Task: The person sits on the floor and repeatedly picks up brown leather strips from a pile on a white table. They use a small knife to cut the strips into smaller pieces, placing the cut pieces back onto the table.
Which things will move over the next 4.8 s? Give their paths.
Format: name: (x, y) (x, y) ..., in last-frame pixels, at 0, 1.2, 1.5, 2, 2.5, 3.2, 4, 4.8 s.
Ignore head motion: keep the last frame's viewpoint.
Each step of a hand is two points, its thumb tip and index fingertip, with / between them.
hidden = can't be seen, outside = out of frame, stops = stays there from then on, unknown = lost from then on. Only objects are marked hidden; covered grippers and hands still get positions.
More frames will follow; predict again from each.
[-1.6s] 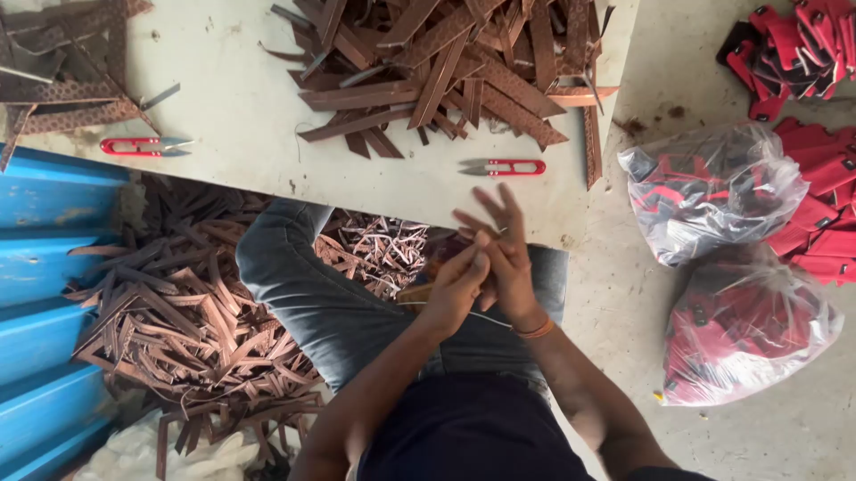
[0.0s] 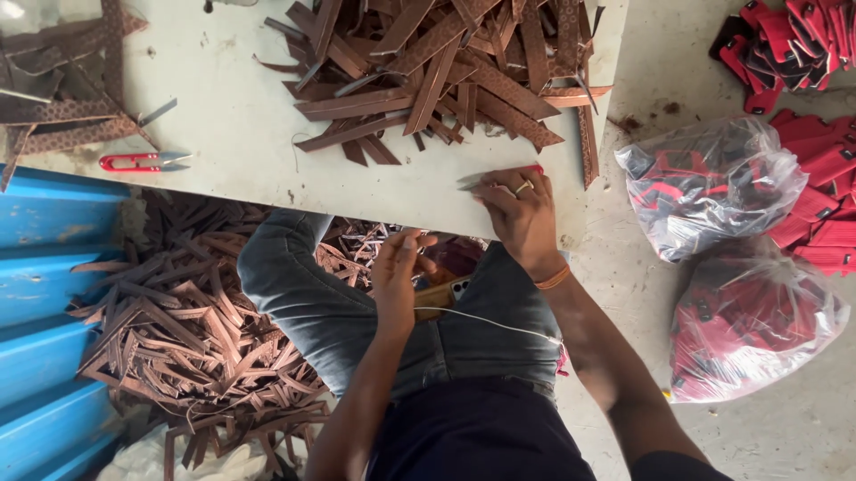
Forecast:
red thread snips: (502, 176) (510, 197) (508, 194) (582, 214) (483, 232) (504, 200) stops
brown V-shaped leather strip: hidden hidden (507, 27) (432, 180) (445, 159) (454, 162) stops
thin brown leather offcut: hidden hidden hidden (442, 203) (421, 186) (448, 192) (437, 191) (439, 195)
right hand: (482, 201)/(479, 189) (506, 207)/(509, 182) (503, 204)/(504, 178) (563, 201)/(556, 196) (475, 235)/(480, 207) (489, 201)/(498, 178) (490, 188)/(505, 179) (487, 192)/(502, 183)

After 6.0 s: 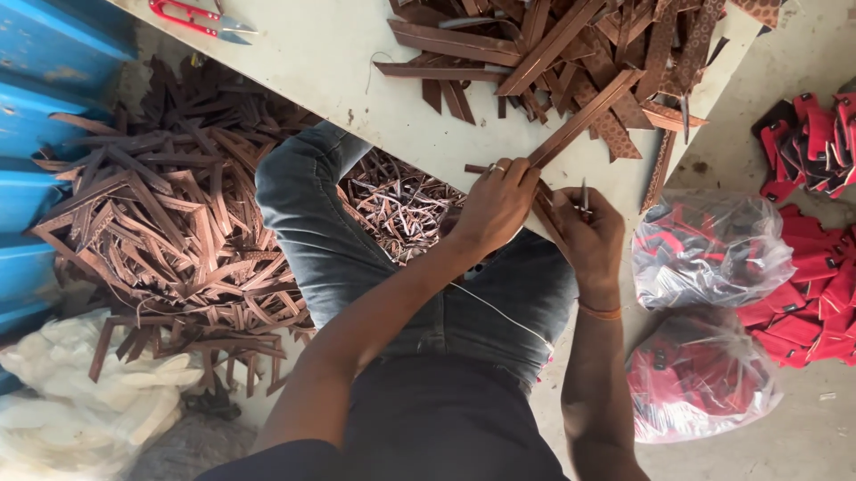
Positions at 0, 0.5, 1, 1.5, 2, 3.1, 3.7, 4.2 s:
red thread snips: (584, 207) (582, 222) (575, 223) (552, 213) (548, 202) (541, 278) (530, 249) (549, 258)
thin brown leather offcut: (495, 171) (498, 170) (495, 162) (501, 169) (504, 159) (470, 219) (500, 232) (497, 231)
left hand: (531, 191)/(529, 170) (526, 192)/(531, 174) (521, 192)/(531, 168) (527, 178)/(521, 179) (517, 174)/(515, 175) (494, 238)/(503, 225) stops
right hand: (559, 198)/(557, 200) (553, 211)/(549, 208) (547, 213)/(542, 207) (542, 208)/(553, 192) (541, 197)/(545, 185) (532, 259)/(529, 241) (517, 257)/(529, 226) (530, 261)/(539, 231)

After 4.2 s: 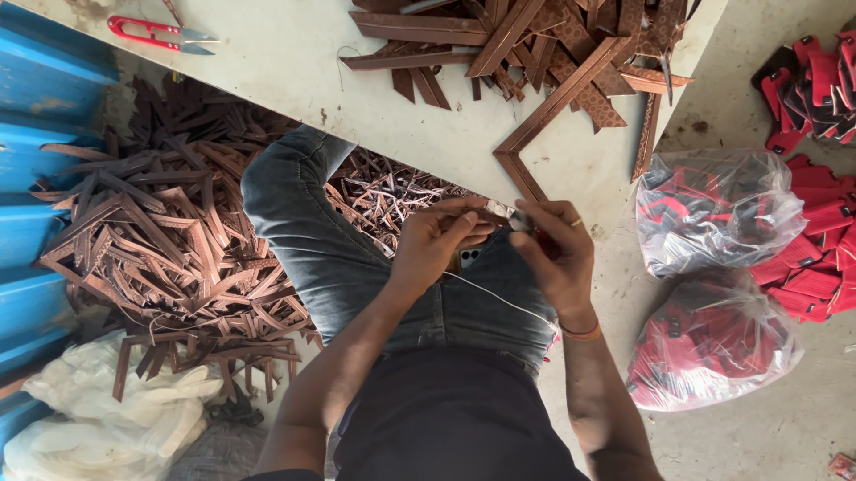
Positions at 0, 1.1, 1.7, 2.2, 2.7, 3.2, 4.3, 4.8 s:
red thread snips: (532, 231) (626, 252) (557, 231) (528, 235) (594, 243) (639, 267) (592, 202) (591, 195)
brown V-shaped leather strip: (516, 142) (516, 142) (516, 142) (516, 142) (516, 142) (516, 142) (169, 169) hidden
thin brown leather offcut: (479, 210) (475, 213) (470, 217) (461, 216) (430, 207) (419, 175) hidden hidden
left hand: (472, 216)/(485, 204) (457, 211)/(472, 209) (450, 217)/(465, 215) (441, 217)/(457, 216) (410, 208)/(422, 208) (417, 167)/(424, 160) (192, 245)/(187, 239) outside
right hand: (514, 237)/(520, 205) (643, 247)/(626, 216) (535, 214)/(528, 215) (495, 223)/(494, 215) (563, 236)/(559, 234) (610, 252)/(602, 246) (565, 190)/(561, 180) (566, 182)/(561, 175)

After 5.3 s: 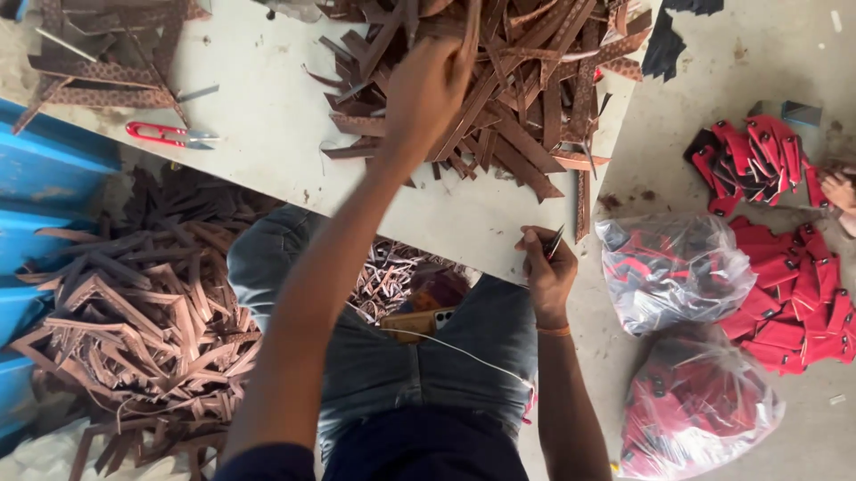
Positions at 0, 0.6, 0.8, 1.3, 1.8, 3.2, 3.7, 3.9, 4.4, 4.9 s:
red thread snips: (552, 247) (517, 271) (514, 289) (540, 285) hidden hidden (509, 299) (520, 310) (703, 306) (596, 268)
brown V-shaped leather strip: (468, 37) (462, 218) (465, 232) (485, 259) (481, 224) (139, 318) stops
thin brown leather offcut: hidden (456, 225) (442, 231) (470, 261) (470, 296) (447, 251) (469, 272) (462, 282) (380, 275) hidden
left hand: (460, 67)/(452, 60) (457, 256)/(459, 244) (454, 244)/(461, 238) (475, 270)/(478, 251) (469, 234)/(470, 220) (461, 287)/(473, 278) (453, 291)/(468, 297) (447, 298)/(455, 305) (375, 293)/(383, 285) (442, 266)/(439, 260)
right hand: (530, 233)/(524, 231) (489, 268)/(487, 257) (495, 284)/(496, 271) (510, 275)/(509, 273) (484, 314)/(482, 309) (476, 303)/(474, 292) (481, 294)/(483, 272) (511, 290)/(507, 291) (717, 274)/(700, 284) (580, 251)/(587, 242)

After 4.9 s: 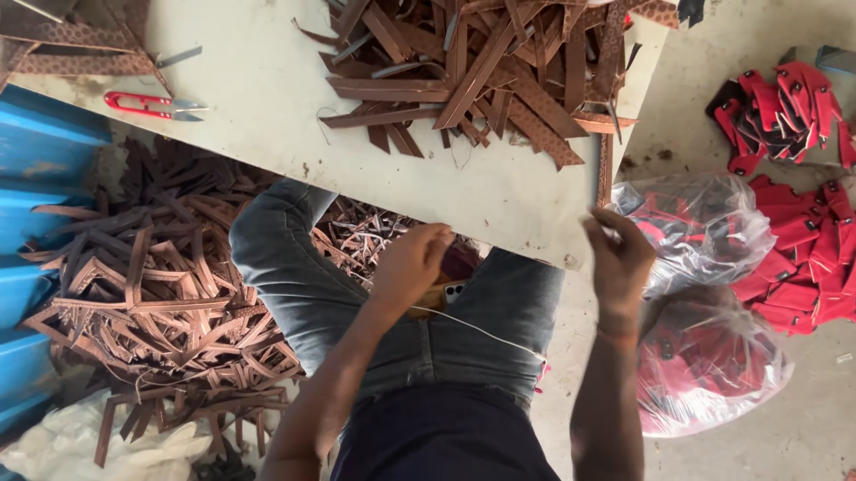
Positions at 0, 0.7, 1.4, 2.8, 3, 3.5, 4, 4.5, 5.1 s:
red thread snips: (611, 237) (574, 35) (545, 195) (534, 215) (542, 219) (535, 231) (536, 231) (503, 281) hidden
brown V-shaped leather strip: hidden (562, 1) (513, 118) (496, 182) (498, 183) (497, 189) (511, 190) (503, 184) (503, 184)
thin brown leather offcut: hidden hidden hidden (495, 205) (482, 204) (464, 210) (443, 215) (461, 245) (457, 253)
left hand: (446, 238)/(443, 232) (449, 263)/(452, 255) (495, 191)/(492, 178) (488, 216)/(485, 196) (490, 221)/(484, 201) (478, 203)/(475, 197) (415, 214)/(432, 214) (458, 247)/(468, 243) (445, 251)/(455, 244)
right hand: (595, 218)/(602, 208) (557, 33)/(563, 25) (522, 176)/(518, 164) (517, 208)/(524, 201) (524, 212)/(527, 205) (508, 227)/(529, 201) (513, 219)/(522, 206) (494, 263)/(487, 251) (508, 254)/(501, 250)

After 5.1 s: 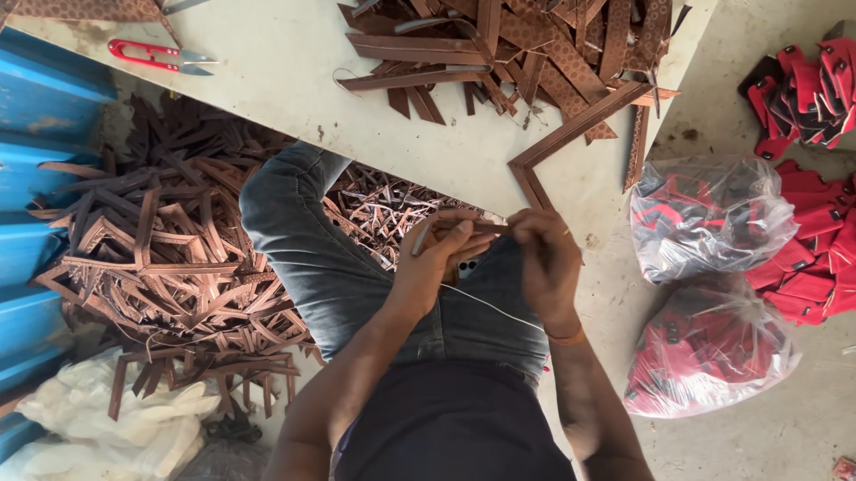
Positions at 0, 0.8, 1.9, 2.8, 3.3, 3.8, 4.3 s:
red thread snips: hidden hidden (484, 94) (529, 202) (516, 238) (538, 216) (550, 210)
brown V-shaped leather strip: hidden hidden (473, 48) (518, 156) (507, 210) (520, 155) (521, 159)
left hand: (463, 225)/(473, 218) (396, 222)/(366, 196) (354, 286)/(361, 292) (472, 251)/(489, 262) (498, 191)/(499, 186) (526, 162)/(511, 151) (515, 166)/(512, 153)
right hand: (528, 232)/(522, 227) (603, 233)/(623, 214) (454, 90)/(458, 73) (524, 171)/(531, 168) (496, 237)/(504, 226) (529, 206)/(534, 193) (534, 195)/(542, 188)

